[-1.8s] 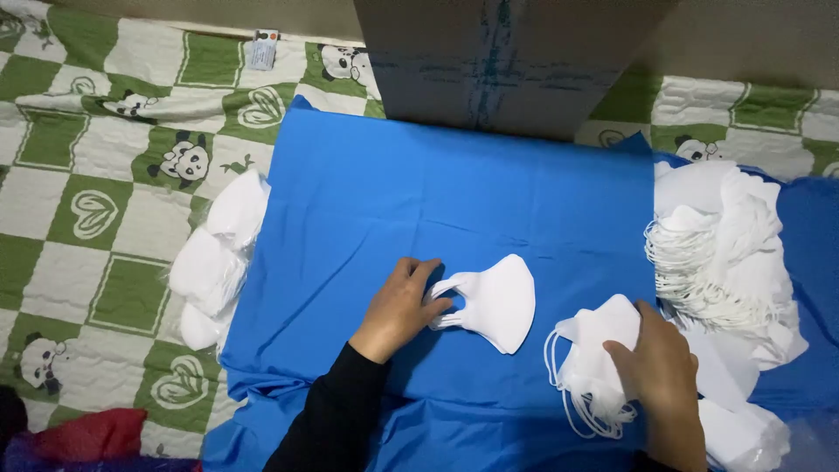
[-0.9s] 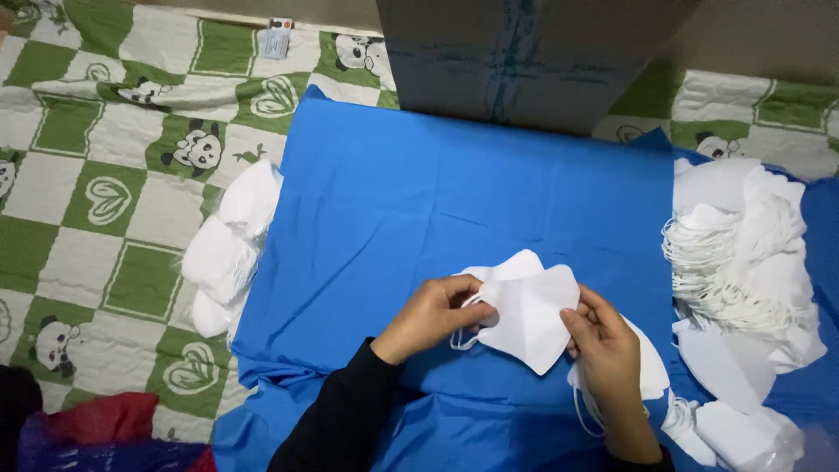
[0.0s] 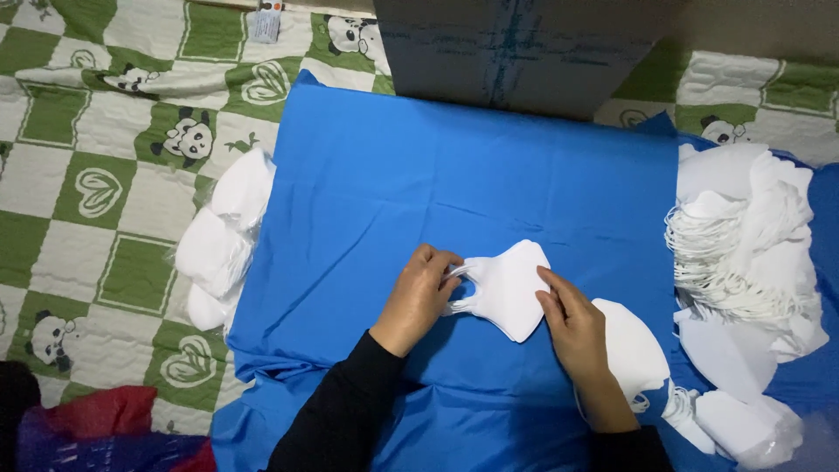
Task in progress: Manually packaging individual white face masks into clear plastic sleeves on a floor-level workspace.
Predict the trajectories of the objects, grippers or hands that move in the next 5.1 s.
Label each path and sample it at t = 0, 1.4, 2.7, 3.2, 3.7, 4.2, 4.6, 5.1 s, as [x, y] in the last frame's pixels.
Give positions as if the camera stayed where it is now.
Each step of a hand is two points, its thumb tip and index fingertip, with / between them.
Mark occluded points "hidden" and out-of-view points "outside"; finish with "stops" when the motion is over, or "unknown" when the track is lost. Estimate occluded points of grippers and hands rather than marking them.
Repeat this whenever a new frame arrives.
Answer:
white face mask: [627, 350] [627, 350] [633, 387] [535, 336] [535, 305] [522, 296] [512, 294] [510, 293]
left hand: [455, 282]/[458, 263] [461, 279]/[452, 243] [488, 295]/[490, 261] [515, 335]/[511, 334] [476, 282]/[482, 272] [465, 273]/[469, 260] [458, 287]/[463, 268] [447, 288]/[453, 265]
right hand: [541, 296]/[541, 270] [611, 357]/[627, 305] [661, 382]/[659, 366] [573, 339]/[576, 306] [569, 315]/[590, 275] [551, 306]/[569, 274] [541, 305]/[551, 275] [538, 305]/[537, 281]

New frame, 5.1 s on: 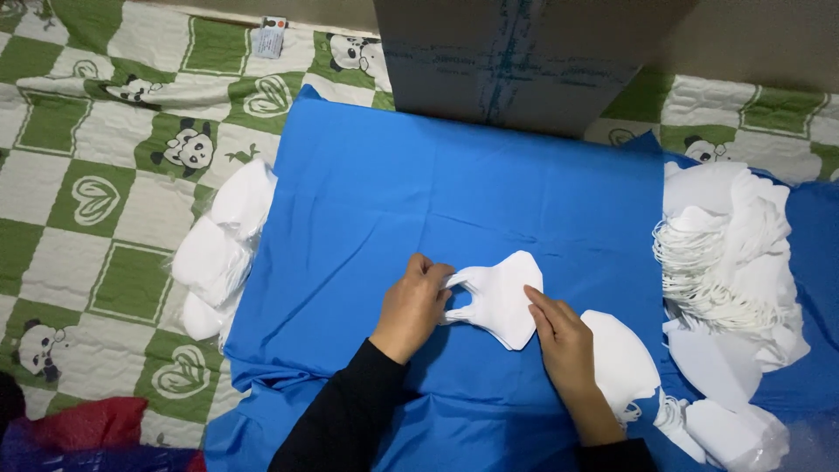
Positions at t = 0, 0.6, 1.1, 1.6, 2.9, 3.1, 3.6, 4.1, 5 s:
white face mask: [620, 359] [620, 359] [607, 354] [614, 366] [510, 301] [507, 301] [503, 299] [508, 289] [508, 289]
white face mask: hidden hidden hidden hidden [625, 360] [625, 360] [625, 360] [625, 360] [600, 353]
left hand: [442, 295]/[448, 273] [449, 299]/[444, 263] [463, 286]/[459, 259] [463, 280]/[464, 262] [464, 280]/[466, 268] [464, 284]/[467, 270] [453, 297]/[462, 269] [443, 290]/[456, 271] [522, 346]/[522, 339]
right hand: [531, 312]/[529, 288] [586, 318]/[591, 286] [612, 365]/[630, 327] [637, 352]/[633, 343] [550, 315]/[555, 286] [550, 314]/[550, 291] [539, 316]/[532, 291] [537, 318]/[529, 290] [612, 355]/[623, 324]

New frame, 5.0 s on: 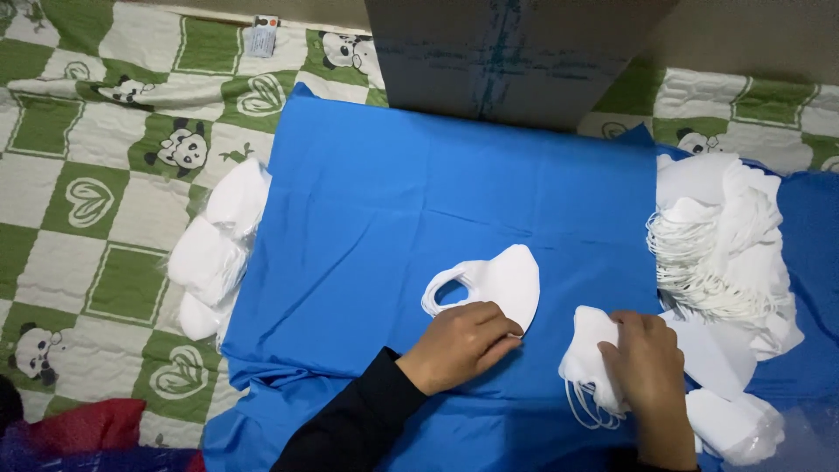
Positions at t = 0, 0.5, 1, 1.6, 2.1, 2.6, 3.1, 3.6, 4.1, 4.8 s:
white face mask: [594, 347] [599, 359] [531, 332] [508, 295] [496, 294] [494, 294] [494, 287] stops
white face mask: hidden hidden [601, 352] [601, 352] [601, 352] [601, 352] [601, 352] [601, 352] [591, 352] [607, 370]
left hand: [517, 341]/[516, 334] [524, 357]/[531, 319] [506, 329]/[499, 338] [460, 280]/[464, 266] [453, 288]/[456, 266] [443, 289]/[453, 267] [448, 293]/[442, 259] [459, 280]/[454, 253] [458, 279]/[455, 251] [482, 294]/[484, 264]
right hand: [606, 350]/[616, 318] [619, 354]/[615, 347] [561, 345]/[569, 312] [535, 308]/[554, 271] [528, 304]/[525, 281] [527, 306]/[525, 282] [604, 332]/[603, 302] [615, 362]/[623, 323] [616, 362]/[620, 351] [651, 378]/[650, 372]

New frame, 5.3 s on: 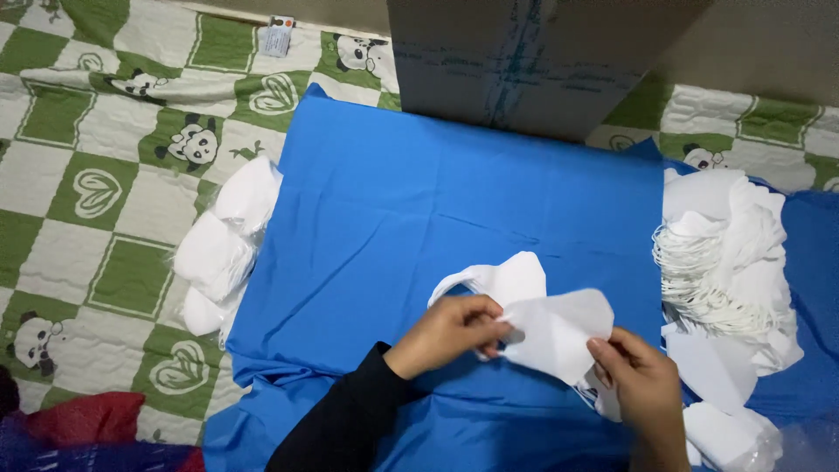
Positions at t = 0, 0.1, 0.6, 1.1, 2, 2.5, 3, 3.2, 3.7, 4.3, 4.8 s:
white face mask: [556, 334] [558, 324] [523, 298] [509, 297] [503, 296] [507, 292] [507, 292] [507, 292] [507, 292] [507, 292] hidden
white face mask: [602, 349] [602, 349] [602, 349] [602, 349] [602, 349] [602, 349] [602, 349] [587, 353] [621, 379] [528, 335] [526, 302]
left hand: [504, 330]/[506, 325] [495, 311]/[500, 310] [467, 280]/[465, 276] [461, 279]/[459, 275] [448, 291]/[455, 271] [470, 283]/[468, 249] [474, 285]/[476, 260] [473, 283]/[475, 260] [484, 292]/[486, 266] [512, 336]/[511, 333] [485, 296]/[487, 286]
right hand: [595, 344]/[590, 337] [588, 342]/[590, 317] [547, 313]/[567, 279] [537, 311]/[546, 286] [535, 310]/[531, 290] [613, 365]/[627, 323] [608, 369]/[623, 331] [609, 370]/[627, 338] [682, 395]/[677, 376] [596, 340]/[595, 332] [576, 315]/[593, 289]

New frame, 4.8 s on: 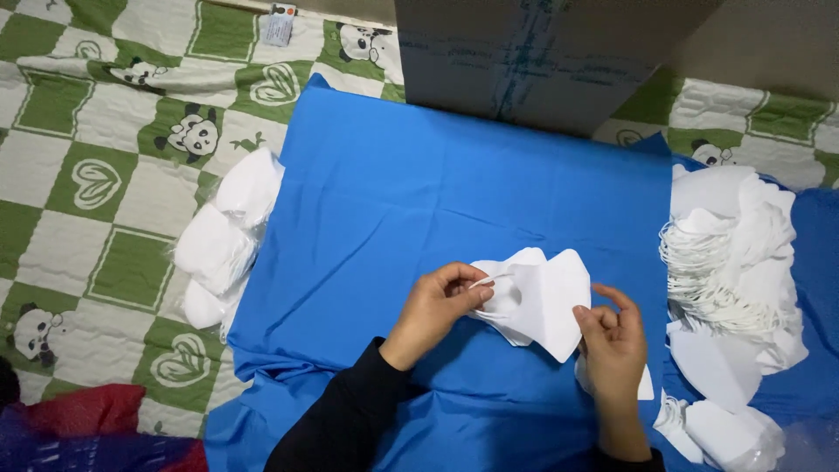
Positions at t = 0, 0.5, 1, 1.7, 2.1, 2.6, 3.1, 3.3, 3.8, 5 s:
white face mask: [541, 303] [518, 296] [513, 294] [516, 292] [516, 292] [516, 292] [516, 292] [516, 292] hidden hidden
white face mask: [640, 376] [640, 376] [640, 376] [640, 376] [640, 376] [604, 358] [644, 398] hidden [528, 302] [510, 297]
left hand: [488, 293]/[490, 284] [461, 286]/[465, 272] [450, 292]/[457, 267] [468, 292]/[449, 259] [478, 290]/[478, 264] [479, 290]/[480, 266] [524, 365]/[537, 298] [521, 382]/[539, 320] [465, 280]/[471, 261] [502, 285]/[475, 248]
right hand: [579, 314]/[597, 288] [545, 311]/[549, 290] [541, 308]/[539, 289] [602, 322]/[604, 290] [615, 362]/[630, 325] [617, 364]/[631, 339] [682, 412]/[678, 398] [605, 376]/[608, 357] [554, 311]/[575, 275] [531, 305]/[568, 276]

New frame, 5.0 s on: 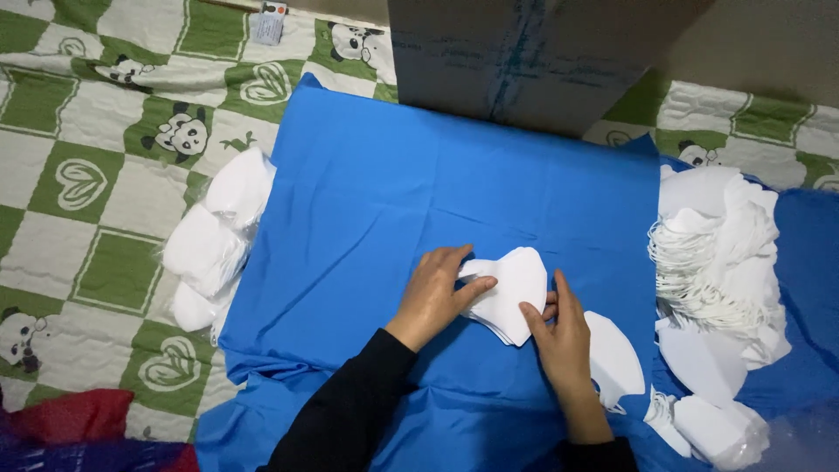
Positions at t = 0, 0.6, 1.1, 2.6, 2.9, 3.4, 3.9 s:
stack of white face masks: [507, 298] [496, 303] [504, 312] [505, 322] stops
left hand: [495, 284]/[468, 248] [469, 307]/[468, 279] [468, 309]/[484, 285] [498, 318]/[504, 296] stops
right hand: [524, 304]/[560, 275] [506, 315]/[537, 277] [506, 326]/[546, 271] [515, 352]/[560, 290] [517, 350]/[563, 289] [519, 348]/[568, 288] [510, 347]/[555, 282]

